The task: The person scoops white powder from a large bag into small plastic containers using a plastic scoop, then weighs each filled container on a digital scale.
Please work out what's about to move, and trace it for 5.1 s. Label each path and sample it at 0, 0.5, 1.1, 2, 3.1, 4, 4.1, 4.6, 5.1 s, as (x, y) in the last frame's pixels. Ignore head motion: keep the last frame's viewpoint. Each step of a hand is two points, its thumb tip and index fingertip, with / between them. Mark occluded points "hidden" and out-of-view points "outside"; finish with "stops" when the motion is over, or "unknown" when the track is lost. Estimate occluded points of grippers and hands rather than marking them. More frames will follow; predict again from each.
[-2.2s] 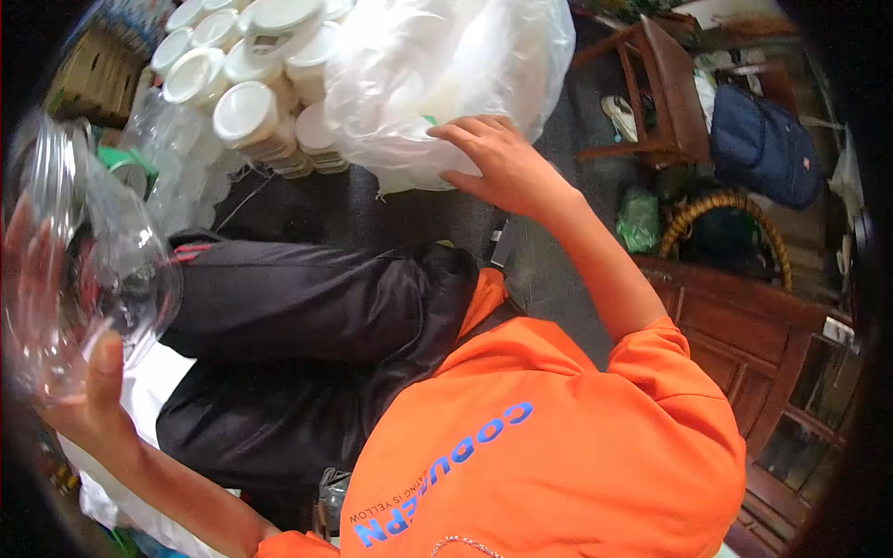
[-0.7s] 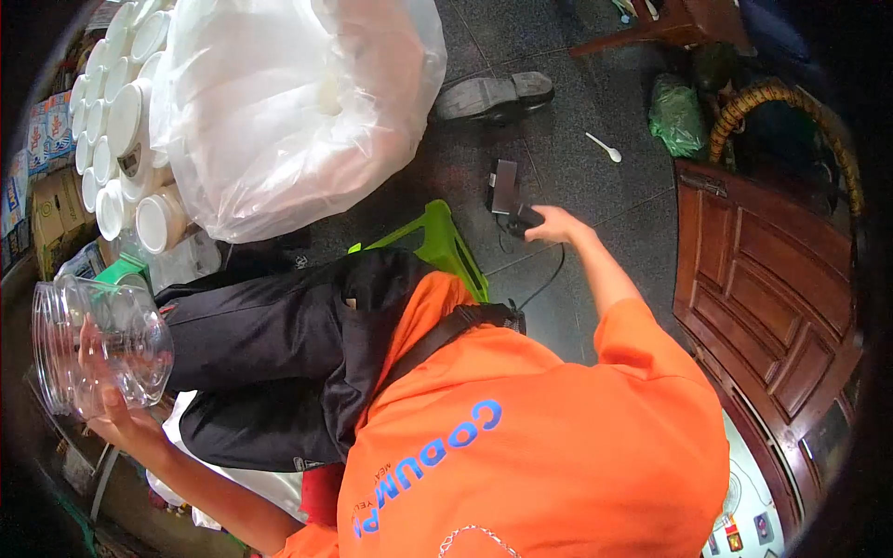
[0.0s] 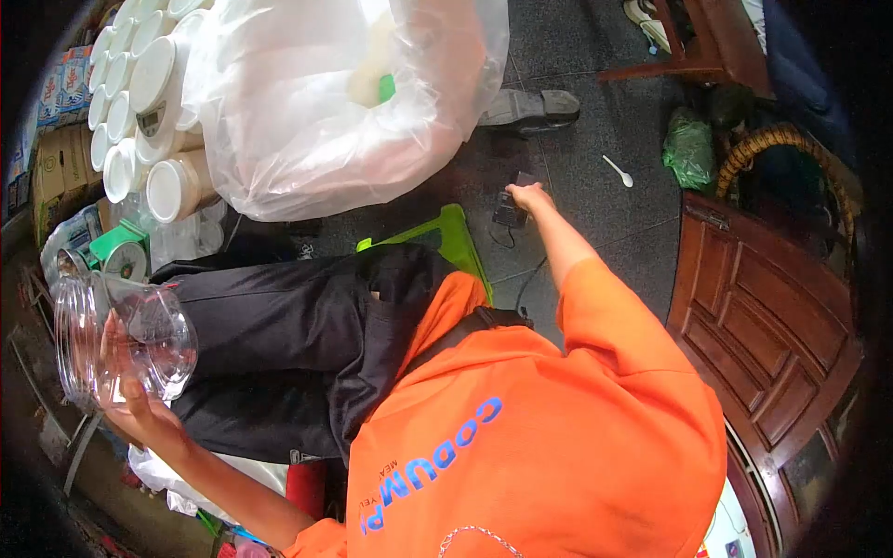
clear plastic jar: (126, 340) (136, 313) (349, 451) hidden hidden hidden hidden hidden hidden
grey power bank with label: (520, 187) (516, 191) (535, 189) (573, 187) (553, 199) (361, 362) (328, 393) (287, 434) (328, 471)
black box device with fan vent: (509, 213) (511, 214) (540, 207) (597, 194) (613, 247) (419, 380) (367, 415) (316, 433) (359, 441)
left hand: (130, 381)/(90, 335) (155, 330)/(91, 311) (359, 443)/(348, 464) (316, 475)/(306, 477) (372, 476)/(361, 463) (347, 430)/(329, 418) (310, 423)/(296, 416) (309, 451)/(226, 444) (342, 475)/(303, 461)
right hand: (508, 185)/(540, 188) (505, 183)/(524, 191) (502, 201)/(507, 199) (572, 169)/(574, 176) (563, 209)/(543, 165) (305, 386)/(322, 302) (276, 408)/(302, 351) (249, 415)/(283, 404) (347, 468)/(352, 403)

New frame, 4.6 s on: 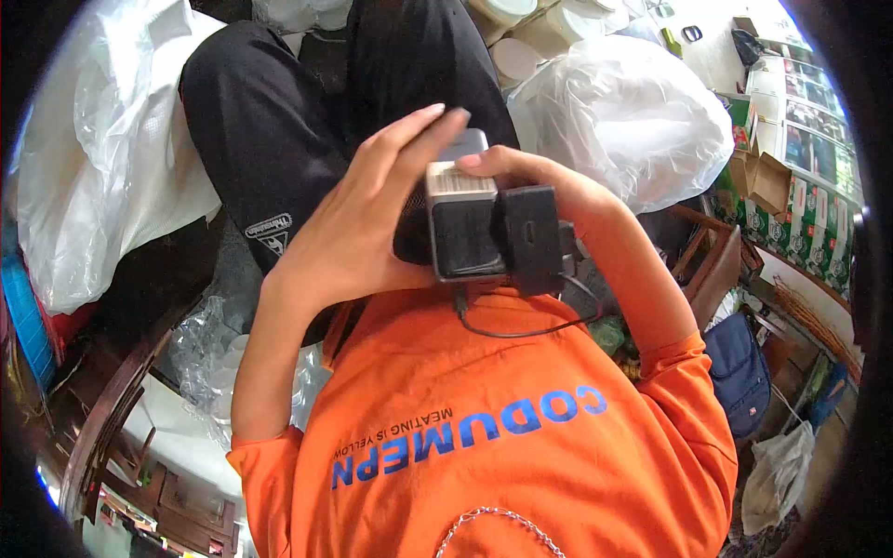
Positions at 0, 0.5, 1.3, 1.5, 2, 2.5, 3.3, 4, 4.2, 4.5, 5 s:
grey power bank with label: (463, 206) (380, 285) (397, 334) stops
black box device with fan vent: (534, 240) (548, 279) (546, 295) (550, 303) (519, 295) (498, 286) (507, 259) (506, 261) (495, 261) hidden hidden
left hand: (434, 243)/(465, 128) (383, 305)/(410, 245) (455, 258)/(420, 240) (468, 283)/(455, 243) (457, 247)/(475, 216) (448, 236)/(467, 209) (447, 247)/(455, 231) (453, 249)/(457, 234) (459, 255)/(461, 239) (454, 265)/(458, 249) (432, 247)/(428, 224)
right hand: (472, 149)/(450, 182) (556, 288)/(525, 251) (555, 272)/(535, 265) (557, 276)/(541, 280) (540, 269)/(520, 260) (522, 269)/(514, 243) (523, 254)/(513, 239) (482, 271)/(541, 219) (468, 274)/(524, 214) (494, 267)/(562, 220) (470, 343)/(426, 286)

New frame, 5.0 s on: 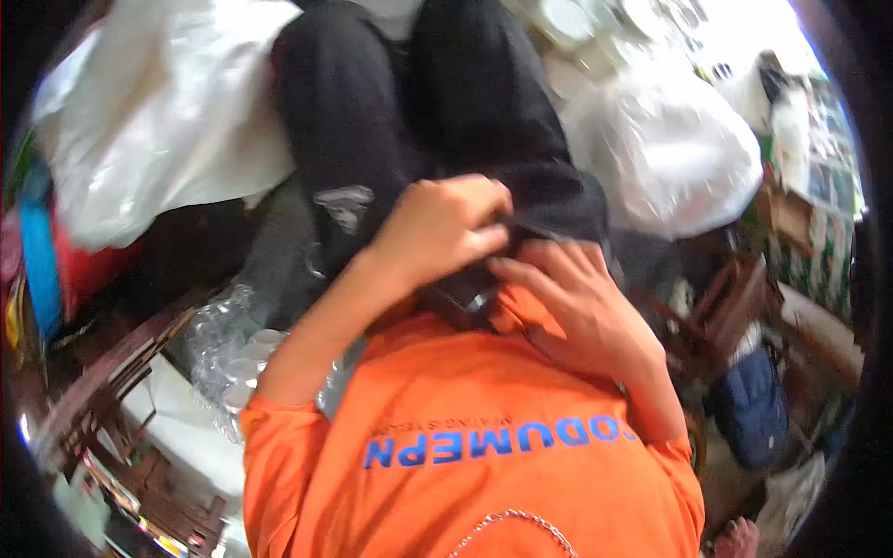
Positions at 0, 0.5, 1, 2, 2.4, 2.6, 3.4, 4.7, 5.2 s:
grey power bank with label: (465, 290) (473, 270) (544, 261) (489, 242) (477, 229) (476, 233) (440, 260) (454, 272) (454, 272)
white woven sack of beige powder: (167, 119) (167, 119) (167, 119) (167, 119) (167, 119) (167, 119) (167, 119) (167, 119) (182, 87)
left hand: (501, 231)/(499, 209) (493, 230)/(485, 201) (498, 222)/(500, 195) (452, 240)/(470, 198) (444, 282)/(491, 209) (445, 271)/(497, 206) (421, 300)/(454, 240) (251, 57)/(153, 1) (185, 111)/(162, 110)
right hand: (534, 327)/(502, 259) (499, 314)/(487, 237) (548, 297)/(562, 239) (502, 270)/(522, 189) (561, 277)/(574, 208) (544, 266)/(551, 183) (516, 259)/(511, 214) (558, 35)/(552, 11) (448, 16)/(433, 0)

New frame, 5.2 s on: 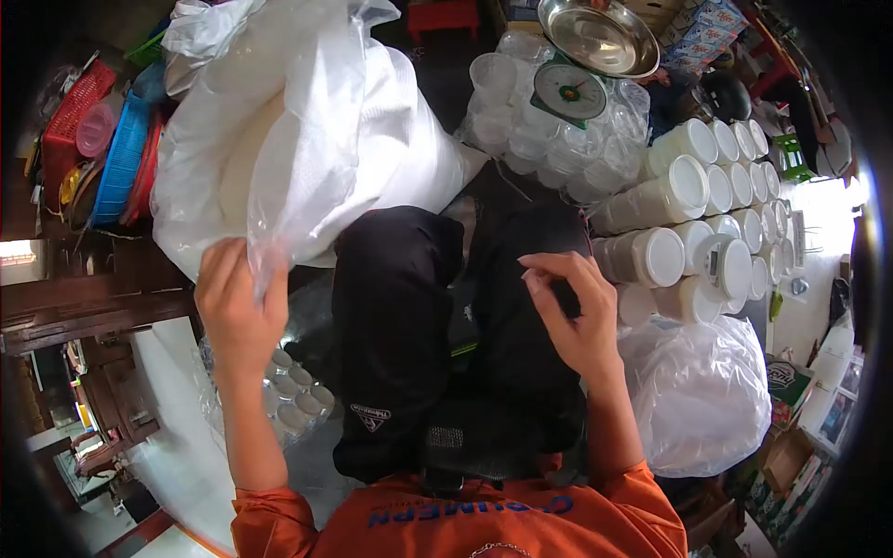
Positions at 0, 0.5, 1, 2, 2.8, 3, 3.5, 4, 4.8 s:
white sack with rolled plastic liner: (695, 396) (695, 396) (695, 396) (695, 396) (671, 412) (674, 411) (671, 436) (650, 420) (661, 426)
white woven sack of beige powder: (300, 146) (295, 157) (314, 149) (338, 142) stops
left hand: (277, 256)/(257, 245) (313, 285)/(292, 281) (348, 419)/(355, 371) (587, 310)/(614, 276) (704, 380)/(707, 359) (699, 390)/(712, 348) (655, 408)/(693, 365) (641, 403)/(687, 358) (642, 413)/(696, 357)
right hand: (535, 282)/(530, 263) (500, 290)/(496, 270) (553, 313)/(551, 285) (701, 378)/(709, 369) (585, 455)/(619, 439) (598, 457)/(619, 439) (600, 482)/(613, 465) (621, 388)/(627, 384) (618, 375)/(623, 372)

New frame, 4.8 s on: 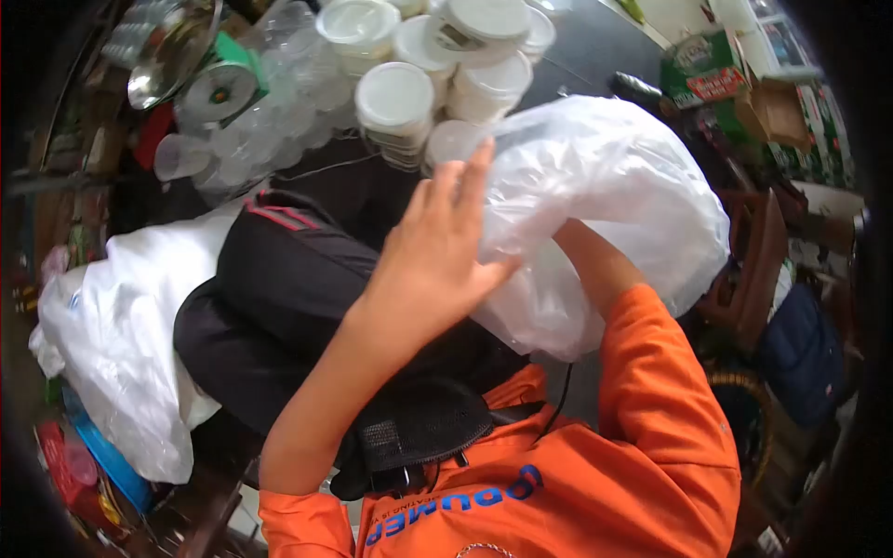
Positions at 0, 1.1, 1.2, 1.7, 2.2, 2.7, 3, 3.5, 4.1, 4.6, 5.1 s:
clear plastic jar: hidden (302, 456) (302, 456) (320, 407) (272, 487) outside (551, 376) (549, 230) (567, 217) (557, 239) (539, 224)
white sack with rolled plastic liner: (593, 220) (557, 229) (560, 221) (575, 222) (575, 222) (585, 230) (618, 241) (618, 241) (624, 249) (599, 244) (576, 234)
left hand: (509, 255)/(486, 140) (261, 530)/(255, 521) (282, 522)/(278, 516) (329, 384)/(307, 390) (280, 471)/(256, 491) (268, 524)/(148, 523) (550, 417)/(503, 337) (541, 293)/(564, 194) (582, 246)/(580, 176) (535, 277)/(573, 228) (531, 248)/(539, 180)
right hand: (504, 219)/(509, 210) (494, 304)/(489, 294) (507, 286)/(502, 276) (587, 249)/(598, 245) (583, 285)/(579, 263) (526, 243)/(519, 226) (494, 201)/(476, 180) (563, 254)/(547, 233) (601, 269)/(583, 246) (596, 232)/(596, 225) (590, 297)/(573, 256)

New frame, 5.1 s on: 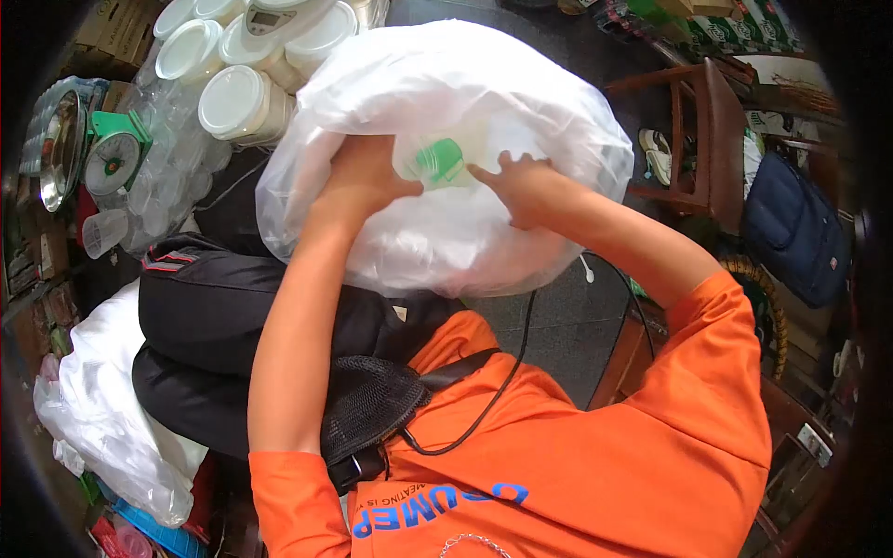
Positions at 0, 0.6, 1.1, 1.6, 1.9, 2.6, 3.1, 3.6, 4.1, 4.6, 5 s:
clear plastic jar: (419, 160) (412, 172) (415, 159) (405, 161) (407, 160) (419, 160) (412, 154) (403, 148) (417, 150) (431, 145) (425, 148)
green plastic scoop cup: (440, 162) (440, 159) hidden hidden hidden (468, 147) (417, 155) (428, 146) (465, 151) (508, 117) hidden
left hand: (416, 188)/(401, 115) (404, 205)/(406, 138) (410, 191)/(406, 128) (410, 185)/(395, 128) (411, 188)/(398, 135) (413, 187)/(403, 125) (412, 184)/(402, 119) (409, 182)/(395, 112) (408, 185)/(395, 112) (409, 158)/(411, 103) (413, 162)/(410, 115)
right hand: (510, 220)/(478, 182) (457, 182)/(453, 180) (458, 132)/(459, 128) (433, 155)/(433, 155) (414, 174)/(414, 177) (486, 168)/(492, 171) (424, 153)/(441, 151) (412, 191)/(414, 192) (472, 162)/(478, 155) (467, 118)/(472, 107) (436, 143)/(437, 131)

